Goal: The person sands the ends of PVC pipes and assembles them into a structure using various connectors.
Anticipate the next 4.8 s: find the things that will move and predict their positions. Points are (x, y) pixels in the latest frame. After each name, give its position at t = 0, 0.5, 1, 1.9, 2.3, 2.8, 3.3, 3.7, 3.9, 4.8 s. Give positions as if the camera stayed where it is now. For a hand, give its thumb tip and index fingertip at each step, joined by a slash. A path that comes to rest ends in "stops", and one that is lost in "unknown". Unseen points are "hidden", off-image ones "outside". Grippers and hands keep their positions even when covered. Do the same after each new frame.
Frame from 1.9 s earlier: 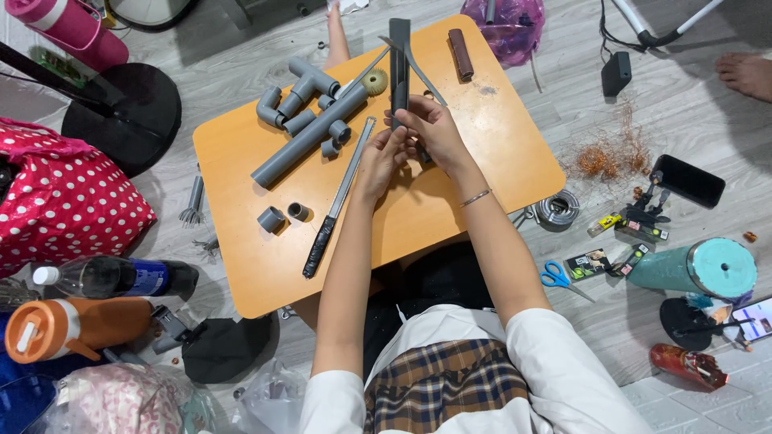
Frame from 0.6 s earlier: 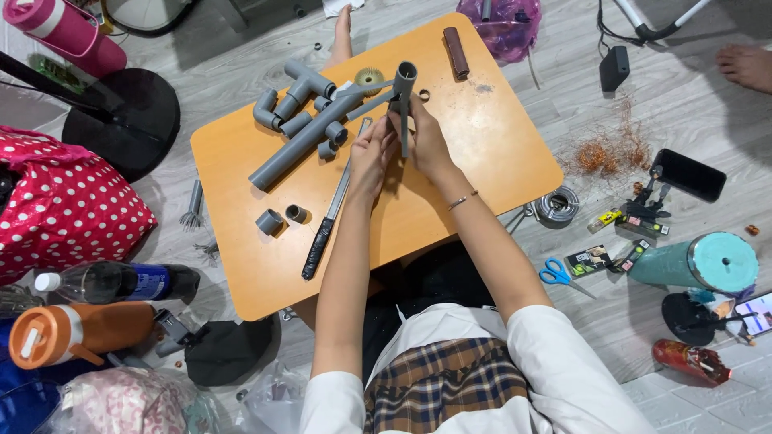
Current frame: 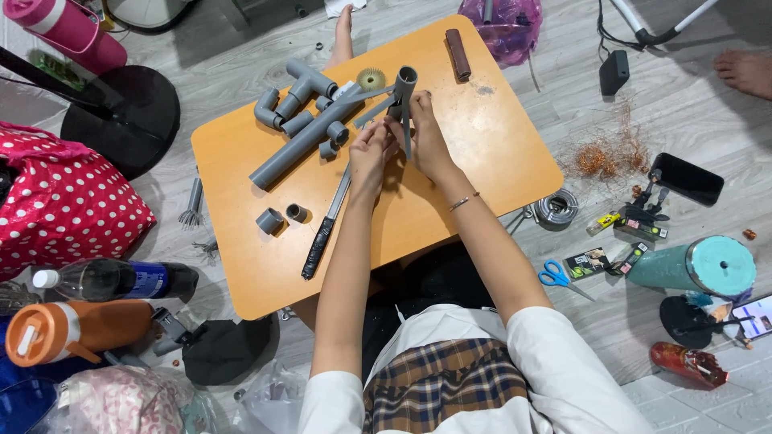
gray PVC pipe with splayed cut strips: (402, 96) (406, 102) (416, 90) (419, 89) (415, 90) (425, 89) (432, 87) (424, 87) (420, 85) (418, 91)
right hand: (392, 115)/(392, 95) (388, 114)/(393, 94) (408, 95)/(400, 93) (399, 103)/(405, 83) (402, 110)/(401, 85) (413, 99)/(414, 79) (409, 102)/(419, 76) (408, 112)/(417, 72) (405, 109)/(413, 76) (396, 107)/(413, 82)

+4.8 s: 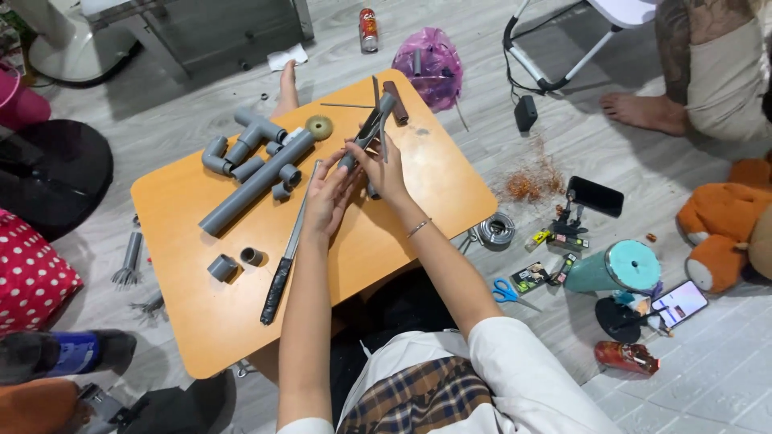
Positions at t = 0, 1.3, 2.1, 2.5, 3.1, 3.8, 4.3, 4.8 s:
left hand: (344, 169)/(340, 151) (348, 170)/(344, 154) (343, 167)/(336, 160) (336, 165)/(330, 159) stops
right hand: (348, 145)/(362, 122) (353, 143)/(362, 120) (350, 148)/(363, 122) (340, 157)/(356, 122) stops

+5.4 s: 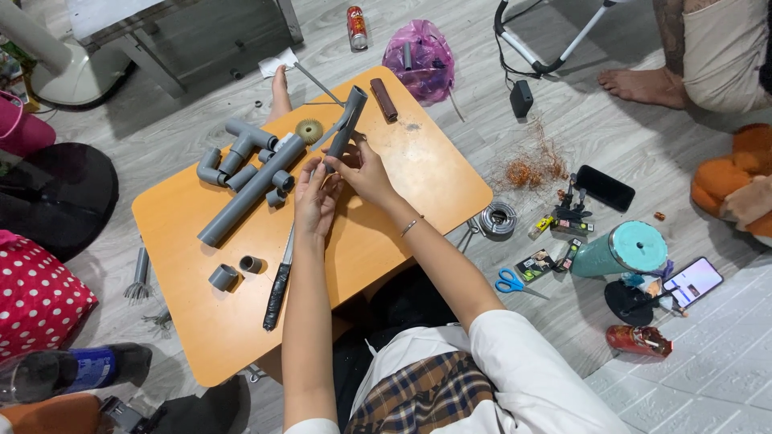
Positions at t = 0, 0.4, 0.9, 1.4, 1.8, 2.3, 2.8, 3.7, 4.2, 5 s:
gray PVC pipe with splayed cut strips: (345, 125) (347, 123) (345, 127) (341, 129) (356, 128) (348, 134) (388, 111) (336, 140) (333, 141) (345, 128)
right hand: (327, 161)/(340, 129) (330, 153)/(339, 125) (330, 159)/(339, 128) (328, 162)/(333, 135) (335, 152)/(340, 125) (330, 157)/(334, 131) (363, 128)/(371, 116) (331, 163)/(334, 140) (325, 167)/(324, 149) (329, 162)/(330, 141)

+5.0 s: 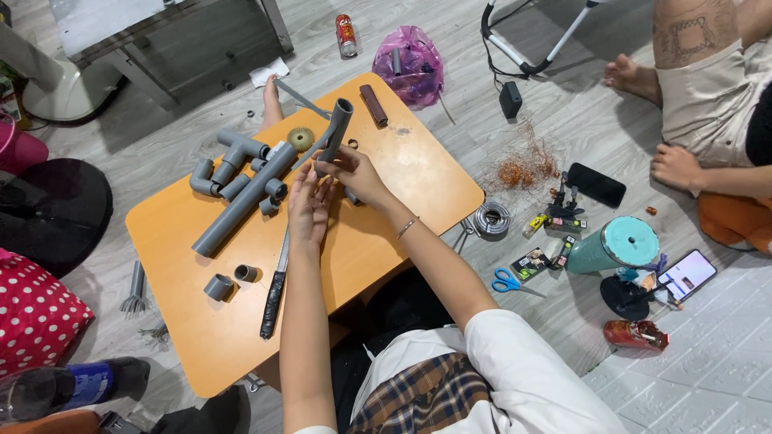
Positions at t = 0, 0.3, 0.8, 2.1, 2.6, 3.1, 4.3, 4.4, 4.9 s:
gray PVC pipe with splayed cut strips: (334, 133) (345, 128) (371, 117) (345, 129) (337, 131) (348, 127) (349, 136) (350, 136) (340, 130)
left hand: (313, 173)/(310, 165) (310, 174)/(309, 162) (310, 173)/(307, 161) (336, 174)/(311, 148) (347, 188)/(313, 150) (346, 189)/(321, 152) (328, 171)/(315, 165) (328, 172)/(315, 166) (321, 167)/(313, 164)
right hand: (319, 167)/(320, 146) (327, 152)/(326, 136) (350, 132)/(351, 120) (335, 145)/(327, 137) (333, 166)/(326, 156) (338, 154)/(324, 140) (327, 157)/(315, 140) (330, 151)/(317, 140) (327, 147)/(336, 139)

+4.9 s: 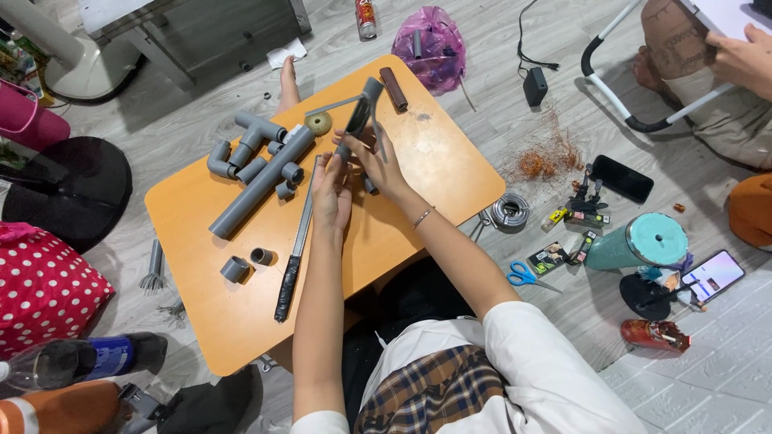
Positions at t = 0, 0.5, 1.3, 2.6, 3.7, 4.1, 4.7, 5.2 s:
right hand: (345, 135)/(354, 127) (347, 137)/(355, 135) (348, 135)/(348, 125) (336, 149)/(341, 135) (336, 146)/(336, 133) (333, 154)/(333, 140) (349, 137)/(345, 145) (340, 137)/(339, 142)

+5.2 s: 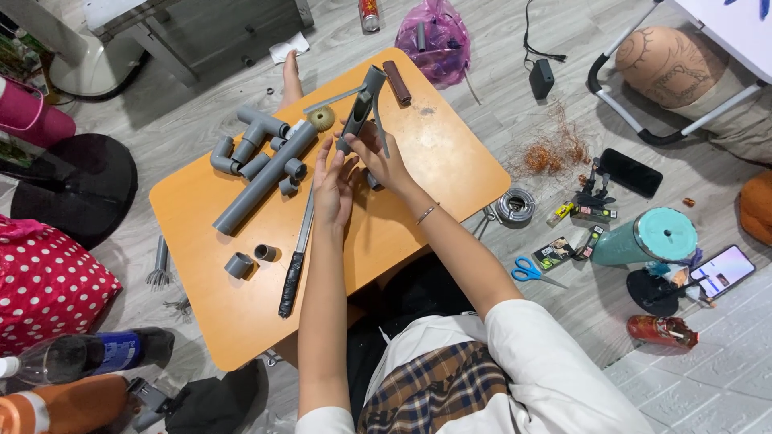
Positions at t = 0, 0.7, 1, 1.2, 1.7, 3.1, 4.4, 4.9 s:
right hand: (342, 130)/(341, 136) (333, 139)/(338, 135) (337, 137)/(339, 131) (338, 136)/(339, 125) (337, 145)/(341, 121) (342, 139)/(343, 114) stops

